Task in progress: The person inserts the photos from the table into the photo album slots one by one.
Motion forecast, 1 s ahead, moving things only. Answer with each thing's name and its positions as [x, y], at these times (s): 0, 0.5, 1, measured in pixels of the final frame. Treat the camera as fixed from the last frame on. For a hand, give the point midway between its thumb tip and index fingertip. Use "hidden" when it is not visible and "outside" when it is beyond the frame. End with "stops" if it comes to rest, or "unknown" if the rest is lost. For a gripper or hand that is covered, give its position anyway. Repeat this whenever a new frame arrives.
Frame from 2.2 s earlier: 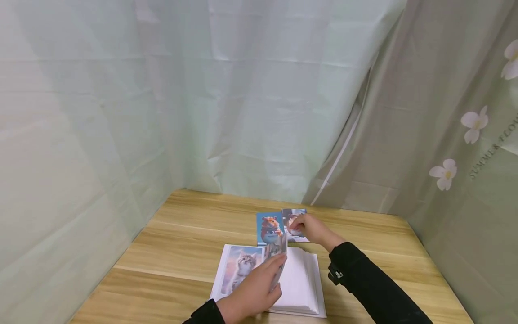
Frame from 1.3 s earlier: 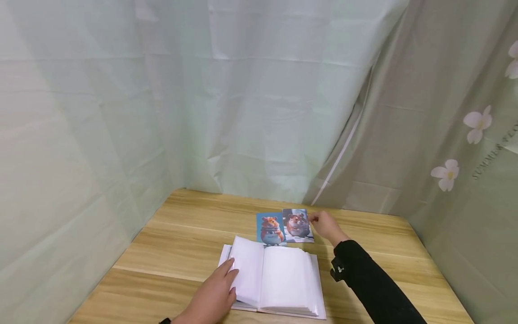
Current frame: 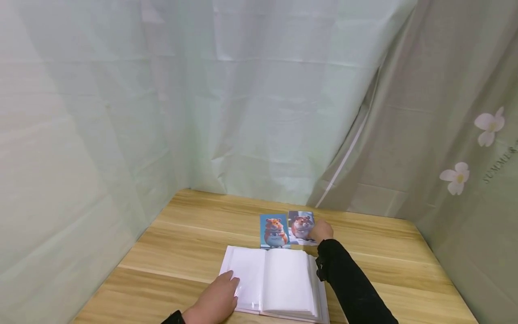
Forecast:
gray hamster photo: [303, 228] [305, 224] [312, 213]
right hand: [304, 235] [312, 233] [317, 222]

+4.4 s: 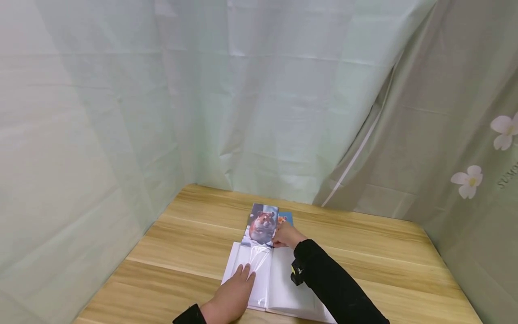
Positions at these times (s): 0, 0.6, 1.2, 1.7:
gray hamster photo: [261, 226] [259, 228] [257, 234] [256, 236]
right hand: [264, 241] [263, 243] [261, 243] [261, 231]

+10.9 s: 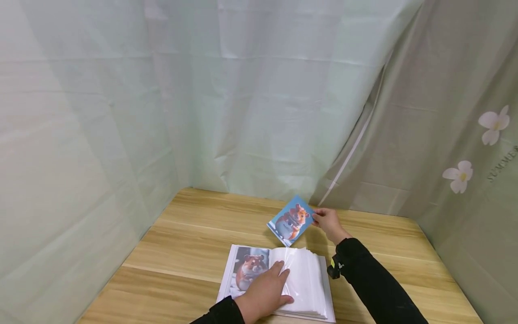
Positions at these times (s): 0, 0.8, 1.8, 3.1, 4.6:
blue hamster photo: hidden [294, 230] [291, 236] [291, 264] [291, 276]

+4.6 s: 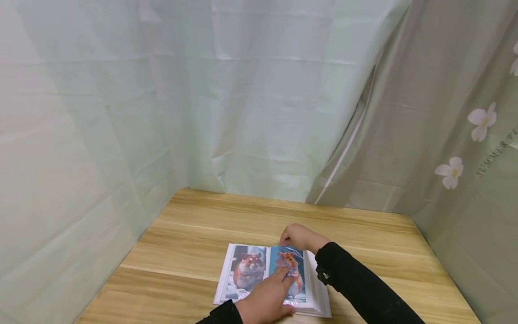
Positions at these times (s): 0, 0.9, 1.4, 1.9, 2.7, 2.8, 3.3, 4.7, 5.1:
white photo album: [272, 280] [272, 280] [272, 280] [273, 279] [272, 278] [272, 278] [271, 278] [296, 277] [295, 277]
left hand: [287, 295] [288, 296] [288, 297] [281, 274] [220, 264] [220, 263] [219, 258] [288, 260] [297, 271]
right hand: [275, 247] [295, 249] [300, 265] stops

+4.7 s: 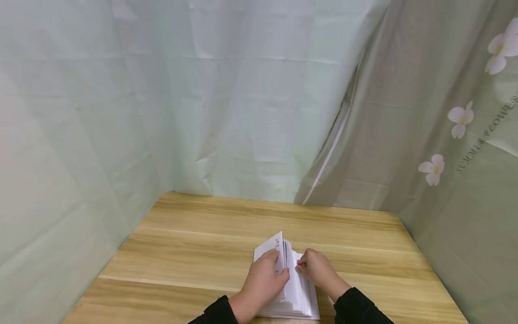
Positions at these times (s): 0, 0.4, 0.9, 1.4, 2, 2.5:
left hand: [274, 263] [284, 273] [283, 284] [282, 288] [267, 297] unknown

